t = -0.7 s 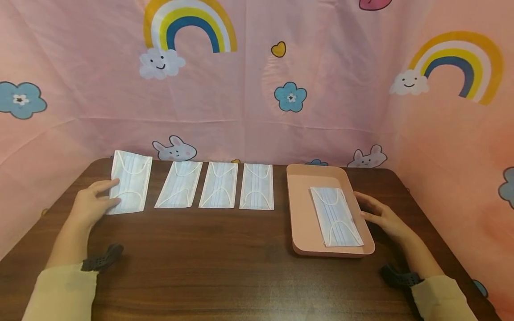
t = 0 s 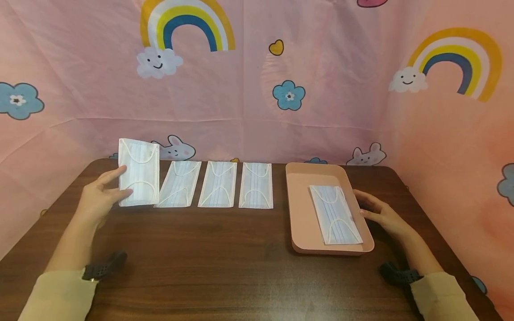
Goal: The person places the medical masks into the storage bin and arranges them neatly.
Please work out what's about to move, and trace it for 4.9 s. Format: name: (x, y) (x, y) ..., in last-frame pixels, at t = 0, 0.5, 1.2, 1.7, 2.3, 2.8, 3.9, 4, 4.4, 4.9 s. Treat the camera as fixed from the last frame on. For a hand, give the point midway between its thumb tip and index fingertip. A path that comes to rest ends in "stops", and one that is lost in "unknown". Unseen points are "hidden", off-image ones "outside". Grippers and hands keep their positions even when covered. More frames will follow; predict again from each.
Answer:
light blue medical mask: (139, 173) (168, 164) (199, 168) (225, 170) (251, 178) (278, 186) (327, 197) (329, 198) (332, 204) (336, 213)
left hand: (123, 178) (152, 169) (183, 172) (207, 175) (233, 183) (262, 188) (311, 195) (314, 196) (320, 201) (321, 211)

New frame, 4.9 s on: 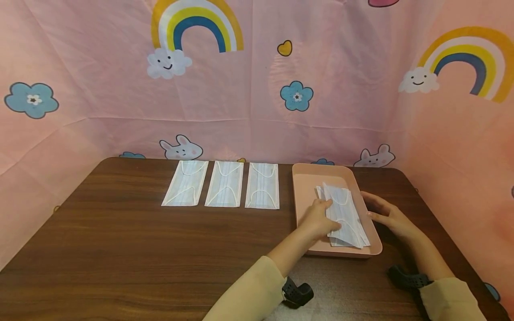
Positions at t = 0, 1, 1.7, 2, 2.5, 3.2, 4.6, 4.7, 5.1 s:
left hand: (328, 213) (329, 221) (330, 217) (330, 211) (325, 211) (293, 190) (215, 173) (209, 173) (187, 172)

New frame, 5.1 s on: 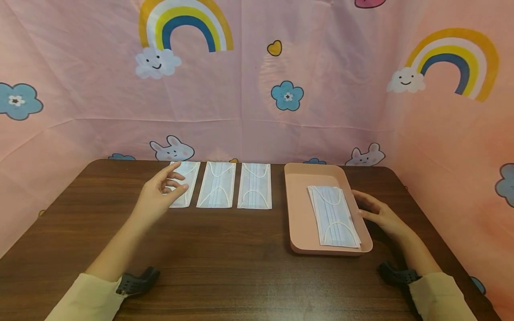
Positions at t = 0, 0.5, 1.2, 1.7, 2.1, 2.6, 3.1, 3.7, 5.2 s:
left hand: (177, 173) (161, 170) (158, 170) (159, 173) (159, 175) (159, 176) (158, 177) (158, 175) (158, 170)

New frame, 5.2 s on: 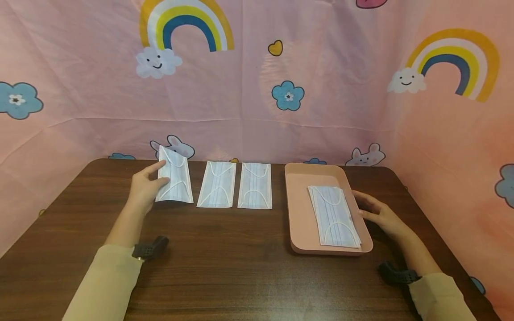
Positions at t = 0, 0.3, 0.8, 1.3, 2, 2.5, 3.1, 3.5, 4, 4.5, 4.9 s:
light blue medical mask: (174, 176) (176, 170) (185, 167) (206, 170) (239, 184) (267, 193) (298, 201) (314, 204) (329, 207) (337, 214) (337, 217)
left hand: (158, 170) (158, 164) (167, 161) (189, 164) (225, 175) (252, 183) (283, 189) (301, 192) (316, 196) (322, 203) (319, 210)

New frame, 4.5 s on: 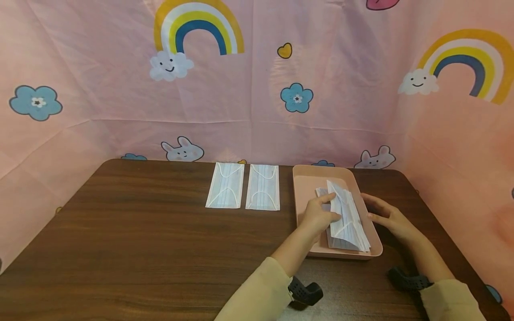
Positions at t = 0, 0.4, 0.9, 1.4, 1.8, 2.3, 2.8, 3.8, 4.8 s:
left hand: (331, 205) (328, 212) (328, 216) (330, 218) (332, 212) (328, 200) (306, 192) (250, 180) (218, 176)

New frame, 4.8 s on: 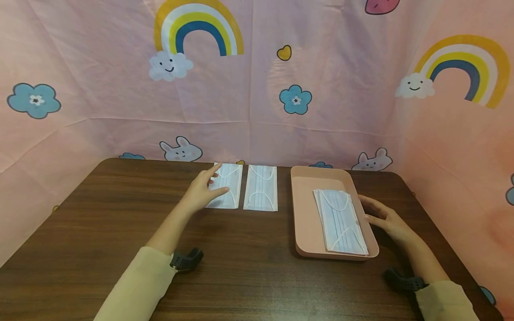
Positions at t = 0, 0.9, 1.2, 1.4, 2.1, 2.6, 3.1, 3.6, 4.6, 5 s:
light blue medical mask: (224, 185) (224, 185) (225, 186) (226, 186) (225, 185) (224, 183) (223, 184) (225, 179) (253, 172) (273, 177)
left hand: (217, 176) (209, 178) (209, 179) (210, 181) (211, 184) (209, 181) (209, 182) (212, 178) (238, 172) (258, 176)

